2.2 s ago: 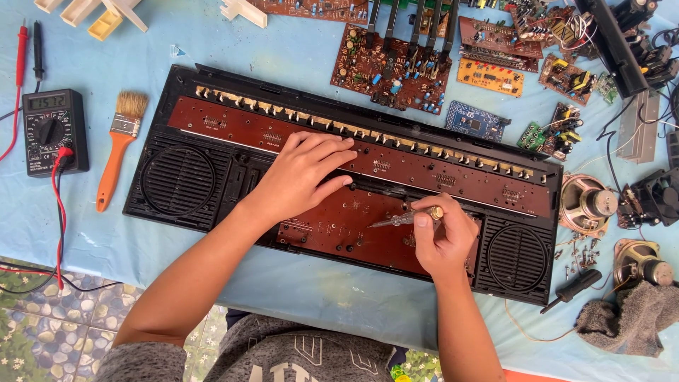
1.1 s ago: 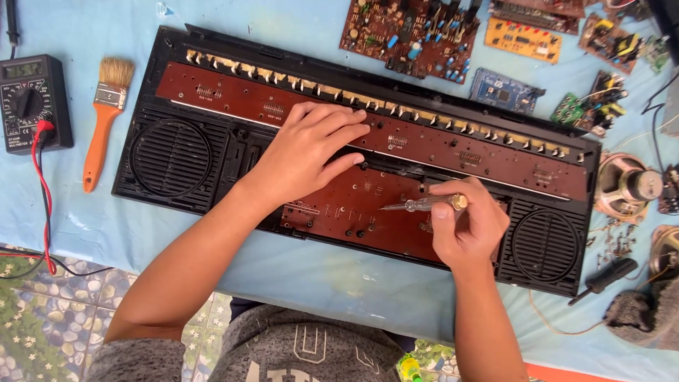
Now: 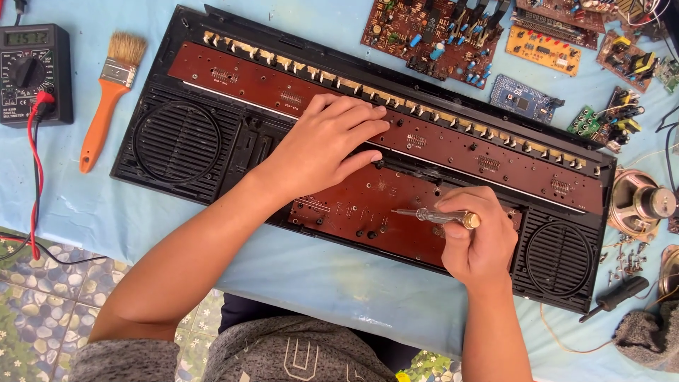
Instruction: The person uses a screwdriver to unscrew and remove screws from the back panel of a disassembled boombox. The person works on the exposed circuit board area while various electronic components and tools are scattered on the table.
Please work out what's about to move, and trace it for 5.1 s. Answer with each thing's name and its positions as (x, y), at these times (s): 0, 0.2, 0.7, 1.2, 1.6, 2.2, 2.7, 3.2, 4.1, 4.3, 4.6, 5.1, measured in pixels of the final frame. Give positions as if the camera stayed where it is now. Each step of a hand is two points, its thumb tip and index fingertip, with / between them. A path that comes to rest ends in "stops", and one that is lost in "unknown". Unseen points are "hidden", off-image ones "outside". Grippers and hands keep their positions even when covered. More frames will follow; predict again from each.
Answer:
clear-handled tester screwdriver with brass cap: (435, 215) (434, 218) (429, 212) (425, 217) (421, 227) (422, 224) (423, 221) (423, 220) (424, 217) (423, 220) stops
right hand: (459, 229)/(444, 204) (458, 231)/(443, 206) (438, 220)/(436, 196) (416, 224)/(421, 204) (407, 229)/(421, 214) (411, 228)/(420, 215) (414, 228)/(418, 210) (415, 227)/(418, 209) (408, 222)/(410, 207) stops

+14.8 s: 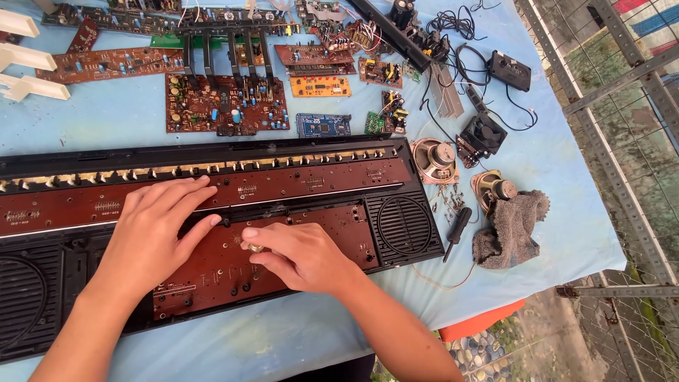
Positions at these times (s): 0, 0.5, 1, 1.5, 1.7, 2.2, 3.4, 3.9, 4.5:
clear-handled tester screwdriver with brass cap: (251, 246) (265, 250) (259, 250) (262, 248) stops
right hand: (255, 256)/(249, 235) (259, 256)/(259, 242) (269, 242)/(254, 237) (259, 258)/(267, 244) (259, 259)/(266, 246) (259, 258)/(262, 247) (262, 252)/(262, 243) (259, 254)/(257, 242) (264, 255)/(274, 235)

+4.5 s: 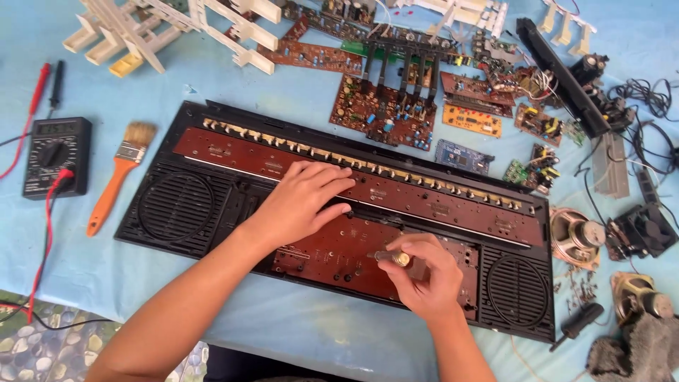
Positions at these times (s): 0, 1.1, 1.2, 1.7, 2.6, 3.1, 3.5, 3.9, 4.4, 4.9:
clear-handled tester screwdriver with brass cap: (388, 257) (387, 249) (386, 254) (388, 248) (404, 238) (429, 229) (428, 226) (421, 224) (408, 228) (408, 229)
right hand: (383, 260)/(404, 247) (391, 252)/(401, 233) (383, 256)/(397, 237) (384, 251)/(388, 238) (409, 239)/(405, 226) (429, 229)/(434, 217) (431, 220)/(437, 210) (419, 224)/(424, 213) (405, 227)/(413, 226) (412, 228)/(413, 218)

